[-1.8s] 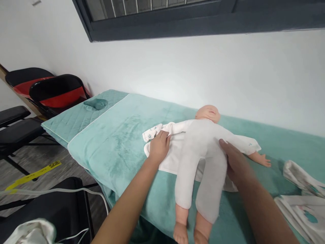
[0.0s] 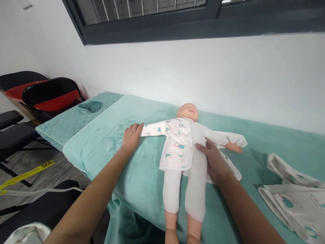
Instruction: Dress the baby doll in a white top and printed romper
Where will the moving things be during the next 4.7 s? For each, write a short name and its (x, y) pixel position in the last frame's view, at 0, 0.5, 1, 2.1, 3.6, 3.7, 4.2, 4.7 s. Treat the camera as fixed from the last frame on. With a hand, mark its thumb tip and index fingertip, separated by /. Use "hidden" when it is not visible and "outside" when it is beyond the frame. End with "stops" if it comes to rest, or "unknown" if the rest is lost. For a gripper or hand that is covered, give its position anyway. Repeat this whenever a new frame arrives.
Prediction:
baby doll: (187, 148) (185, 148) (185, 147) (187, 150) (171, 142) (173, 141) (185, 149) (179, 152)
white printed baby top: (178, 143) (176, 144) (176, 144) (209, 157) (221, 156) (224, 157) (213, 154) (192, 147)
left hand: (139, 132)/(143, 125) (148, 143)/(153, 134) (156, 176)/(162, 161) (206, 160)/(207, 147) (194, 130)/(198, 128) (195, 130)/(199, 126) (204, 129)/(209, 129) (179, 126)/(183, 125)
right hand: (196, 144)/(197, 137) (194, 143)/(197, 136) (200, 145)/(199, 140) (227, 146)/(224, 146) (244, 141)/(242, 146) (242, 141)/(239, 146) (214, 161)/(210, 141) (210, 158)/(203, 151)

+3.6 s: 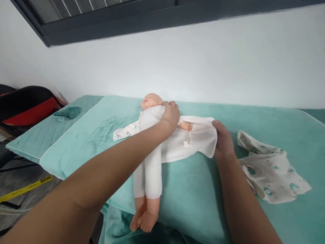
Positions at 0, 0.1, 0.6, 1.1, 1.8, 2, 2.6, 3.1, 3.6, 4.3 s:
baby doll: (151, 136) (153, 135) (161, 140) (153, 144) stops
white printed baby top: (187, 140) (187, 140) (180, 140) (160, 137) (125, 148) stops
printed romper pants: (270, 171) (270, 171) (270, 171) (270, 171) (270, 171) (274, 165) (239, 153) (172, 163) (144, 161) (133, 164)
left hand: (172, 121)/(175, 118) (173, 121)/(176, 117) (177, 118)/(182, 118) (154, 119)/(159, 117) (147, 158)/(143, 143) (143, 162)/(141, 143) (144, 153)/(144, 136) (134, 174)/(138, 157) (92, 145)/(104, 141) (81, 161)/(93, 147)
right hand: (212, 123)/(211, 128) (208, 124)/(208, 129) (183, 146)/(180, 128) (179, 144)/(175, 139) (187, 154)/(187, 151) (227, 168)/(226, 159) (242, 161)/(241, 149) (167, 174)/(164, 165) (159, 182)/(149, 180) (107, 161)/(113, 144)

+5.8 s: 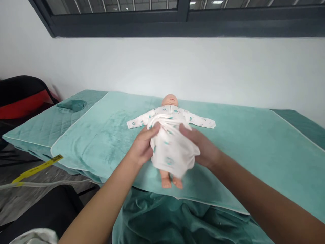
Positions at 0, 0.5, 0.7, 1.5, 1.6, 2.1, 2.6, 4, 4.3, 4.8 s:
printed romper pants: (172, 146) (166, 163) (170, 187) (171, 203) (175, 199) (176, 189) (173, 167) (168, 165) (163, 167) (163, 165)
left hand: (164, 128)/(170, 127) (173, 139)/(174, 138) (176, 158)/(180, 156) (170, 191)/(171, 192) (170, 183)/(173, 185) (176, 183)/(184, 171) (171, 149)/(175, 142) (171, 155)/(171, 150) (166, 144)/(164, 143) (164, 145)/(166, 145)
right hand: (177, 128)/(164, 133) (176, 148)/(160, 153) (175, 177)/(162, 170) (177, 204)/(170, 197) (181, 193)/(176, 191) (184, 178)/(184, 174) (186, 153)/(184, 150) (171, 139)/(171, 140) (165, 159)/(163, 155) (164, 162)/(161, 156)

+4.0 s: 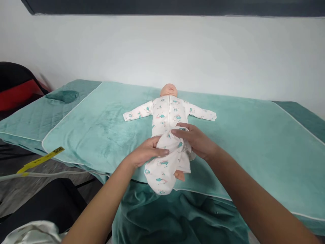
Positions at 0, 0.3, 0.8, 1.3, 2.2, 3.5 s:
printed romper pants: (168, 161) (162, 163) (163, 162) (162, 159) (163, 164) (158, 166)
left hand: (170, 148)/(171, 143) (164, 137)/(163, 136) (163, 138)/(164, 139) (160, 138)/(163, 138) (160, 154)/(160, 150) (151, 157)/(148, 154)
right hand: (171, 132)/(171, 133) (164, 153)/(162, 148) (163, 156)/(159, 150) (164, 161)/(159, 154) (162, 159)/(159, 155) (160, 163)/(165, 161)

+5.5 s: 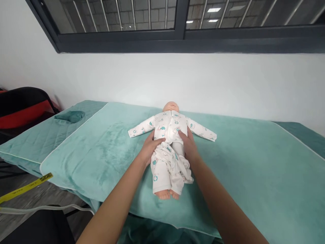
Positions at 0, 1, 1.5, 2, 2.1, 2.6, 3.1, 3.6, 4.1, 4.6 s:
baby doll: (170, 136) (176, 125) (176, 125) (176, 125) (176, 125) (176, 125) (176, 125) (176, 125) (176, 125) (175, 127)
white printed baby top: (171, 126) (176, 119) stops
printed romper pants: (170, 168) (170, 168) (170, 168) (170, 168) (170, 168) (178, 163) (177, 166) (180, 162) (182, 161) (177, 153)
left hand: (166, 139)/(162, 129) (177, 138)/(180, 121) (163, 120)/(164, 119) (144, 125)/(143, 123) (142, 128)/(142, 125) (169, 141)/(172, 139) (170, 142)/(162, 147) (171, 142)/(162, 147) (169, 145)/(166, 145) (163, 132)/(159, 134)
right hand: (180, 133)/(185, 123) (177, 136)/(178, 127) (202, 124)/(204, 126) (192, 135)/(194, 136) (186, 140)/(188, 142) (185, 150)/(185, 150) (187, 159)/(186, 156) (196, 142)/(198, 140) (189, 144)/(189, 128) (184, 129)/(183, 128)

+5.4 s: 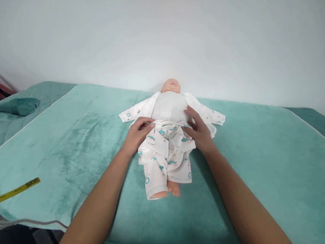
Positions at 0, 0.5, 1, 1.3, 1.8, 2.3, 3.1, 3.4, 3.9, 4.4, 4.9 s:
printed romper pants: (167, 155) (166, 152) (163, 149) (168, 148) (167, 148) (169, 150) (170, 151) (169, 152) (170, 151) (171, 148) (172, 148)
left hand: (155, 125)/(155, 124) (161, 126)/(158, 125) (155, 106)/(153, 108) (161, 106)/(158, 109) (154, 126)/(156, 122) (156, 127)/(155, 124) (151, 121)/(153, 118) (152, 120)/(151, 117) (156, 114)/(153, 116) (154, 104)/(152, 106) (156, 101)/(156, 105)
right hand: (182, 127)/(184, 112) (177, 111)/(175, 114) (176, 110)/(174, 113) (181, 101)/(181, 104) (187, 111)/(189, 121) (190, 130)/(186, 126) (187, 120)/(191, 118) (188, 120)/(191, 117) (189, 113)/(190, 113) (185, 103)/(187, 108) (180, 101)/(181, 104)

